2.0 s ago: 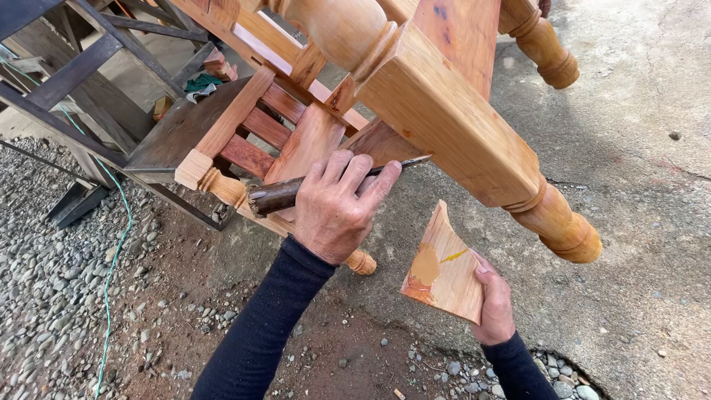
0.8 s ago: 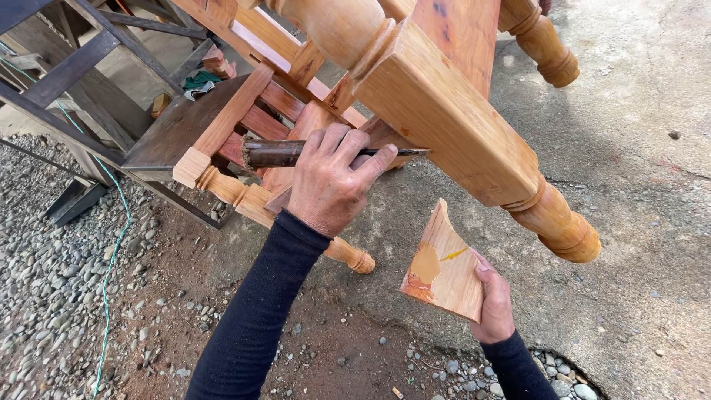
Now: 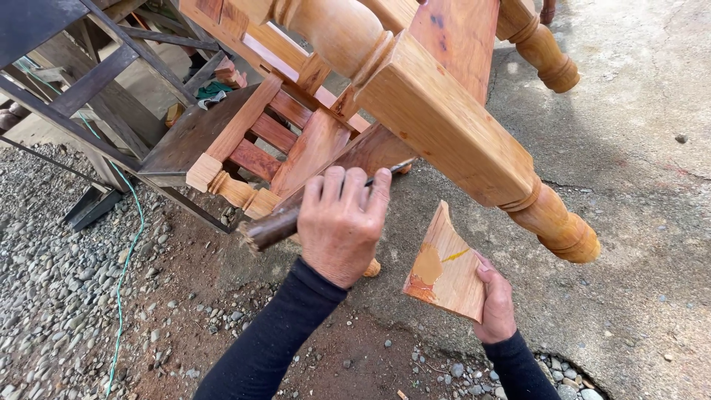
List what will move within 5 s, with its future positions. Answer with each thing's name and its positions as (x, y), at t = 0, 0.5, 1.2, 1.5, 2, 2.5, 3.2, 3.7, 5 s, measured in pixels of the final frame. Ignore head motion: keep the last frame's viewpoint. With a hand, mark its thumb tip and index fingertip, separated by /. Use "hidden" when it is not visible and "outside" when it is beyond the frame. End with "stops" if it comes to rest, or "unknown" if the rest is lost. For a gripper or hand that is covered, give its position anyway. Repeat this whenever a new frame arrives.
chisel with dark wooden handle: (320, 207) (337, 210) (320, 206) (317, 203) (313, 199) (319, 205) (309, 198) (331, 216) (387, 217)
wood scrap palette with putty: (448, 270) (447, 270) (445, 270) (446, 270) (446, 271) (446, 270) (445, 270) (445, 271) (441, 289)
left hand: (374, 192)/(378, 167) (392, 194)/(392, 168) (369, 183)/(370, 157) (370, 183)/(370, 156) (367, 175)/(364, 151) (380, 176)/(372, 156) (367, 170)/(362, 150) (387, 195)/(384, 172) (409, 209)/(451, 160)
right hand: (482, 270)/(467, 250) (483, 270)/(467, 250) (481, 270)/(465, 251) (481, 269)/(465, 250) (482, 269)/(466, 251) (481, 269)/(465, 250) (482, 269)/(465, 250) (480, 269)/(464, 251) (473, 282)/(451, 265)

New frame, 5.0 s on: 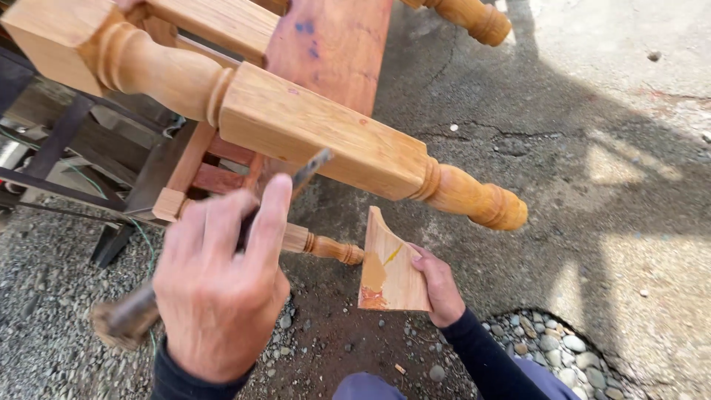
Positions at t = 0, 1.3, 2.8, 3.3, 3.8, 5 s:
chisel with dark wooden handle: (217, 250) (229, 350) (183, 320) (190, 316) (201, 314) (219, 298)
wood scrap palette with putty: (390, 271) (360, 306) (255, 290) (261, 287) (262, 291) (293, 288)
left hand: (254, 231)/(277, 177) (231, 352)/(233, 335) (209, 327)/(208, 323) (218, 324)/(216, 324) (228, 326)/(225, 326) (226, 297)/(234, 288)
right hand: (417, 260)/(399, 245) (381, 281)/(365, 279) (259, 290)/(265, 273) (269, 283)/(270, 274) (270, 284)/(270, 276) (302, 277)/(304, 270)

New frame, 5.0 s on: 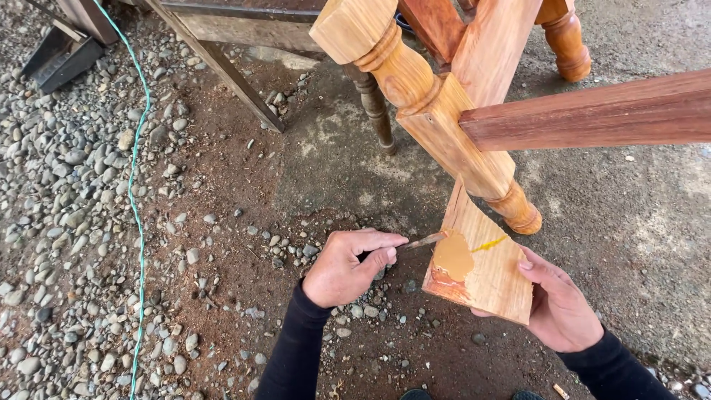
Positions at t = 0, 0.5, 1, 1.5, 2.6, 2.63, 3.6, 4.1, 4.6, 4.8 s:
chisel with dark wooden handle: (378, 251) (404, 211) (419, 192) (424, 184) (428, 180) (428, 180) (416, 200) (395, 216) (401, 217) (402, 215)
wood scrap palette with putty: (477, 264) (508, 280) (523, 289) (519, 287) (513, 288) (513, 287) (520, 291) stops
left hand: (394, 253)/(406, 243) (412, 211)/(416, 192) (428, 191)/(431, 176) (430, 184)/(435, 168) (439, 177)/(441, 164) (439, 177)/(441, 164) (426, 196)/(431, 181) (426, 197)/(429, 180) (434, 202)/(433, 178) (433, 200)/(432, 176)
right hand: (524, 261)/(491, 241) (560, 274)/(523, 259) (571, 283)/(536, 268) (565, 281)/(530, 268) (557, 281)/(526, 270) (557, 280)/(526, 270) (562, 285)/(534, 274) stops

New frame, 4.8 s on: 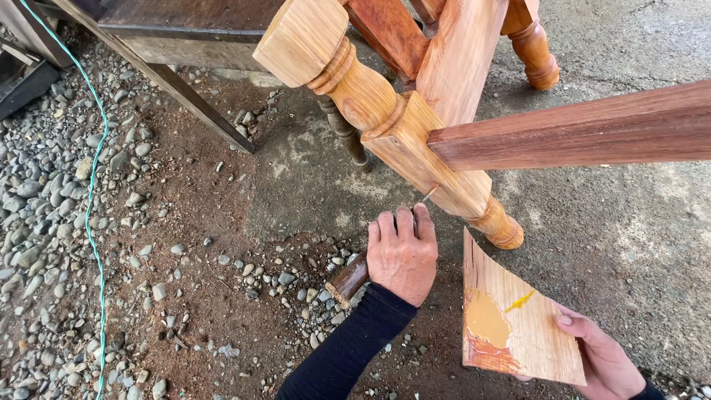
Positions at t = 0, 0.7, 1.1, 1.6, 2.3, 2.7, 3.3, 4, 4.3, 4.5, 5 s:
chisel with dark wooden handle: (383, 248) (382, 244) (376, 245) (378, 240) (386, 219) (385, 216) (385, 211) (386, 207) stops
wood scrap palette with putty: (513, 323) (508, 329) (507, 326) (505, 327) (507, 325) (505, 325) (501, 323) stops
left hand: (417, 229)/(415, 204) (422, 224)/(418, 203) (412, 222)/(408, 202) (418, 221)/(412, 202) (386, 213)/(393, 195) (396, 214)/(396, 196) (394, 206)/(400, 194) (397, 204)/(402, 193) (401, 201)/(403, 193) (399, 200)/(400, 188) (400, 199)/(398, 185)
right hand: (561, 320)/(530, 305) (555, 324)/(522, 304) (554, 323)/(522, 302) (553, 323)/(521, 302) (554, 324)/(520, 303) (551, 322)/(517, 303) (544, 319)/(512, 302) stops

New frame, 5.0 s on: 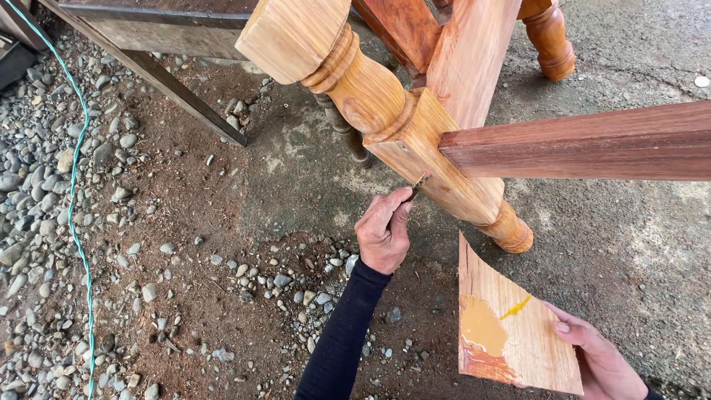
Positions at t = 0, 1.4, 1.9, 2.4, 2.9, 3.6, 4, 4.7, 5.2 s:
chisel with dark wooden handle: (396, 207) (406, 214) (409, 212) (408, 207) (361, 237) (339, 219) (345, 245) (388, 227) (395, 223)
left hand: (408, 203)/(407, 189) (418, 211)/(414, 194) (421, 205)/(417, 192) (422, 204)/(420, 192) (401, 219)/(406, 195) (397, 209)/(395, 186) (391, 224)/(393, 200) (402, 219)/(407, 200) (409, 217)/(412, 198)

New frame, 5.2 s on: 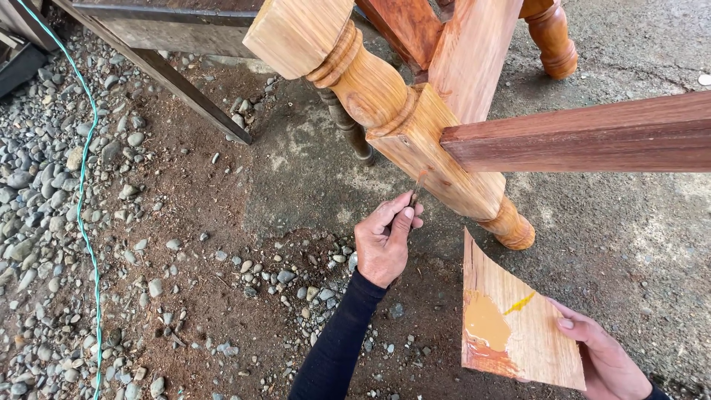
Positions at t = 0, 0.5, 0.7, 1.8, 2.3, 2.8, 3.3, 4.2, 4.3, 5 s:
chisel with dark wooden handle: (397, 217) (404, 214) (405, 215) (354, 210) (349, 221) (342, 213) (344, 224) (382, 334) (386, 334) (394, 330)
wood scrap palette with putty: (512, 324) (514, 327) (514, 328) (511, 323) (507, 324) (506, 324) (505, 326) (498, 308) (496, 307) (493, 306)
left hand: (410, 211)/(413, 191) (417, 210)/(418, 191) (418, 209)/(420, 192) (396, 197)/(407, 181) (403, 208)/(403, 186) (401, 201)/(397, 186) (401, 208)/(398, 191) (436, 352)/(437, 331) (437, 353)/(436, 338) (440, 352)/(434, 345)
right hand: (561, 321)/(532, 304) (563, 323)/(533, 306) (562, 325)/(531, 306) (558, 324)/(530, 304) (554, 324)/(526, 302) (553, 324)/(525, 303) (553, 327)/(523, 305) (543, 316)/(522, 290) (540, 313)/(520, 290) (529, 315)/(516, 291)

